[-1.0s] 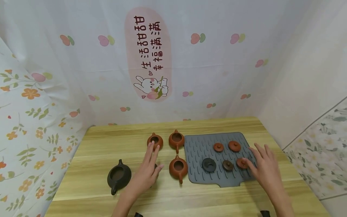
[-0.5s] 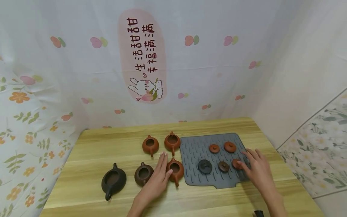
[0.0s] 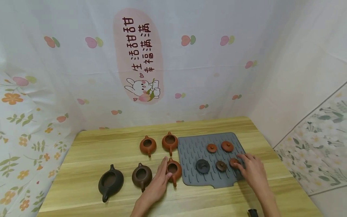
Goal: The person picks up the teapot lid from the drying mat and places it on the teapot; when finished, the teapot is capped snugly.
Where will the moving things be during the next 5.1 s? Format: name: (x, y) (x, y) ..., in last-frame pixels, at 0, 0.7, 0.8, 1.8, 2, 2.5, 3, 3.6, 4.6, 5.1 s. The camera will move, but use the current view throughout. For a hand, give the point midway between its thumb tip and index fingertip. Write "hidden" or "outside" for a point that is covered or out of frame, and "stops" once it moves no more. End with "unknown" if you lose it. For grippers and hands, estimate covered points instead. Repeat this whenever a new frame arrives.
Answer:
red clay teapot lid: (234, 163) (234, 163) (234, 163) (187, 160) (184, 161) (178, 164) (174, 166) (172, 167) stops
right hand: (238, 162) (237, 164) (238, 164) (191, 160) (187, 161) (182, 164) (176, 165) stops

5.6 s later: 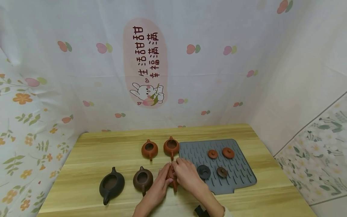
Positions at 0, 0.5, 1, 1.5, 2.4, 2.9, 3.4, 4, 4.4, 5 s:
left hand: (174, 171) (174, 171) (174, 171) (174, 171) (173, 170) (172, 167) (173, 149) (170, 142) stops
right hand: (177, 169) (177, 170) (176, 170) (177, 171) (177, 171) (177, 170) (194, 162) (218, 150) (231, 143) (231, 149)

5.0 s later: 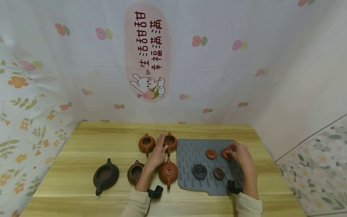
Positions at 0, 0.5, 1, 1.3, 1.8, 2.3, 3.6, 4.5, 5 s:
red clay teapot lid: (227, 154) (227, 153) (224, 150) (219, 148) (218, 148) (214, 147) (210, 148) (198, 150) (195, 151)
right hand: (230, 150) (231, 152) (228, 149) (223, 149) (220, 148) (217, 149) (212, 149) (202, 151) (198, 152)

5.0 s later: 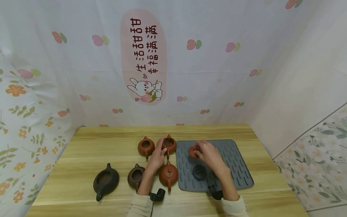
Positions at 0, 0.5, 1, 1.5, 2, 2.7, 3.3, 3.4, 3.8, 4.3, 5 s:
red clay teapot lid: (194, 152) (188, 154) (182, 152) (174, 143) (169, 142) stops
right hand: (197, 152) (191, 155) (184, 152) (177, 144) (171, 141) (169, 141) (170, 142) (170, 142) (170, 142) (171, 143) (193, 152)

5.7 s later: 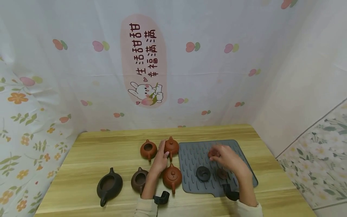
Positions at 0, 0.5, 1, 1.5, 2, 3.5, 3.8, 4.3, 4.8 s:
dark brown teapot lid: (222, 174) (222, 174) (222, 174) (222, 173) (222, 173) (209, 167) (205, 168) (200, 169) (196, 170)
left hand: (168, 146) (158, 146) (138, 167) (140, 175) stops
right hand: (211, 158) (222, 164) (223, 166) (222, 170) (223, 173) (210, 169) (206, 169) (201, 171) (197, 173)

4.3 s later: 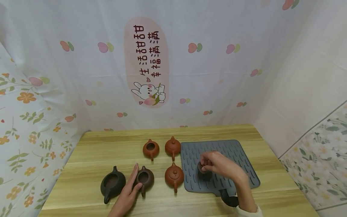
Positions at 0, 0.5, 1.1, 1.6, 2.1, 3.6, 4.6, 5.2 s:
dark brown teapot lid: (202, 168) (198, 169) (191, 173) (183, 175) (174, 176) (144, 176) stops
right hand: (203, 170) (199, 171) (192, 176) (184, 177) (175, 178) (146, 176) (142, 176) (142, 176)

